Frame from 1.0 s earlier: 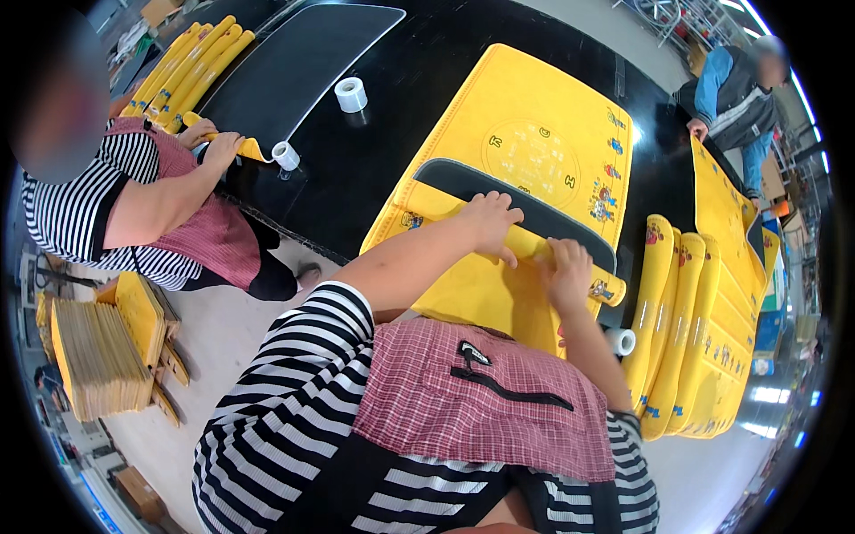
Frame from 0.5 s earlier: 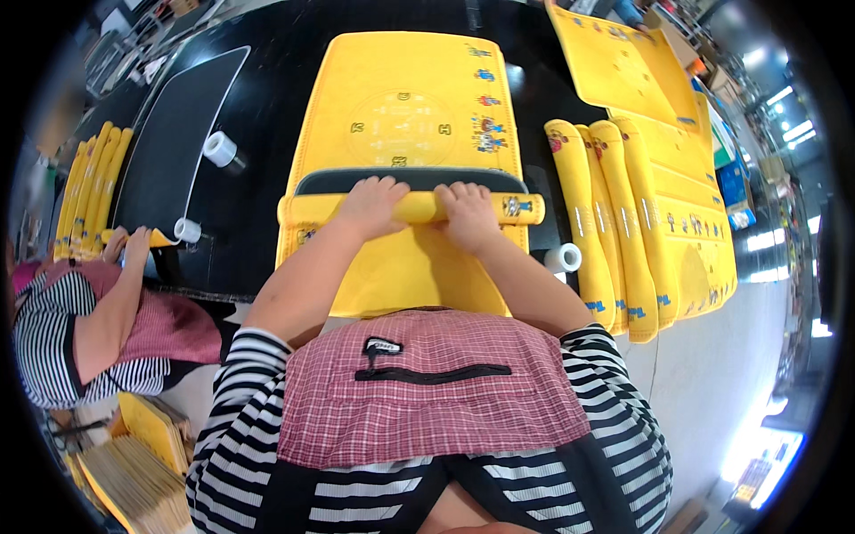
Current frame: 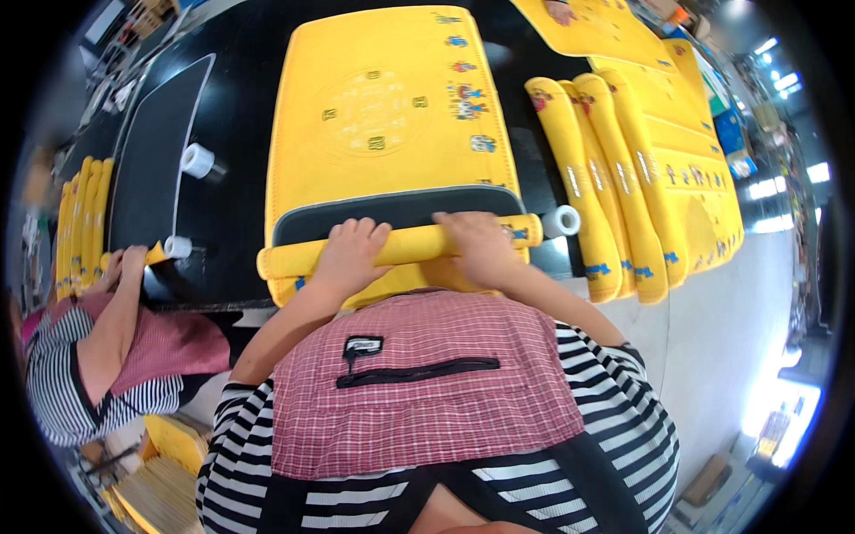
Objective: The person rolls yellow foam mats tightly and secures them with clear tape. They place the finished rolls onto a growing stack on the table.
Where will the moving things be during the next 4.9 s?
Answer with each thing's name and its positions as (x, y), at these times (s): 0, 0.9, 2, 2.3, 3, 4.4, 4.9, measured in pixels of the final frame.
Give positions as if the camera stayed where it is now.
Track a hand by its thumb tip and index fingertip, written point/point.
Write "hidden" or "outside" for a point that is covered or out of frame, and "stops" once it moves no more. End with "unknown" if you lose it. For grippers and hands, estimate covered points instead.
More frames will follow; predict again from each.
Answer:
yellow foam mat with black backing: (406, 244) (412, 263) (410, 251) (414, 244) (392, 246) (384, 228) (385, 181)
roll of clear tape: (561, 222) (561, 222) (561, 222) (557, 220) (414, 230) (400, 218) (390, 204)
left hand: (388, 267)/(387, 230) (314, 261)/(302, 262) (402, 280)/(405, 232) (395, 276)/(402, 224) (402, 269)/(395, 216) (379, 264)/(371, 223) (371, 198)/(375, 163)
right hand: (451, 259)/(445, 219) (538, 244)/(538, 224) (527, 211)/(530, 203) (572, 211)/(557, 197) (413, 228)/(415, 222) (402, 219)/(392, 181) (394, 196)/(385, 173)

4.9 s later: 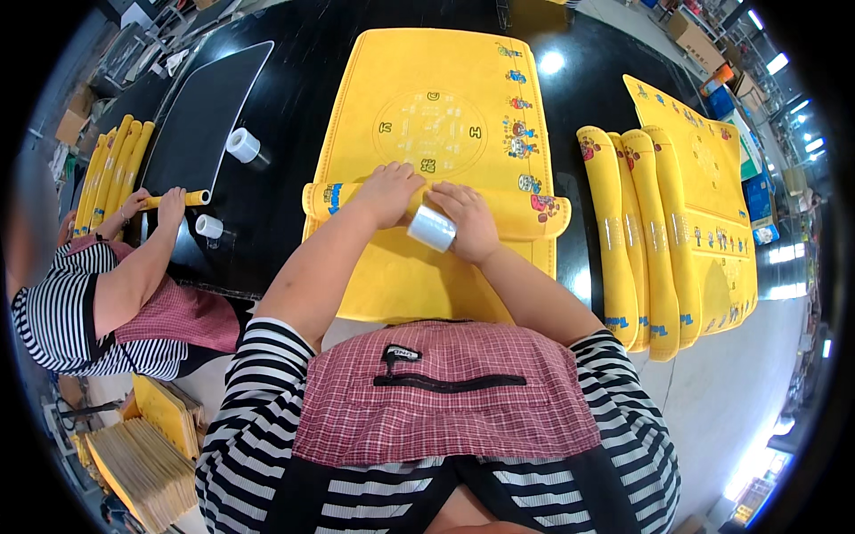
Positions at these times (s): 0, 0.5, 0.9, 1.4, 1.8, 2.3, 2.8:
yellow foam mat with black backing: (429, 204) (430, 174) (436, 244) (435, 175) (432, 143) (440, 143) (519, 197)
roll of clear tape: (432, 228) (434, 151) (446, 299) (453, 147) (443, 170) (553, 247) hidden
left hand: (412, 219)/(421, 184) (411, 189)/(414, 160) (412, 250)/(418, 220) (420, 197)/(422, 167) (420, 159)/(417, 130) (429, 165)/(416, 133) (525, 210)/(516, 188)
right hand: (436, 222)/(431, 198) (438, 157)/(435, 145) (444, 286)/(435, 252) (446, 151)/(444, 139) (440, 157)/(434, 138) (558, 247)/(561, 232) (572, 248)/(584, 228)

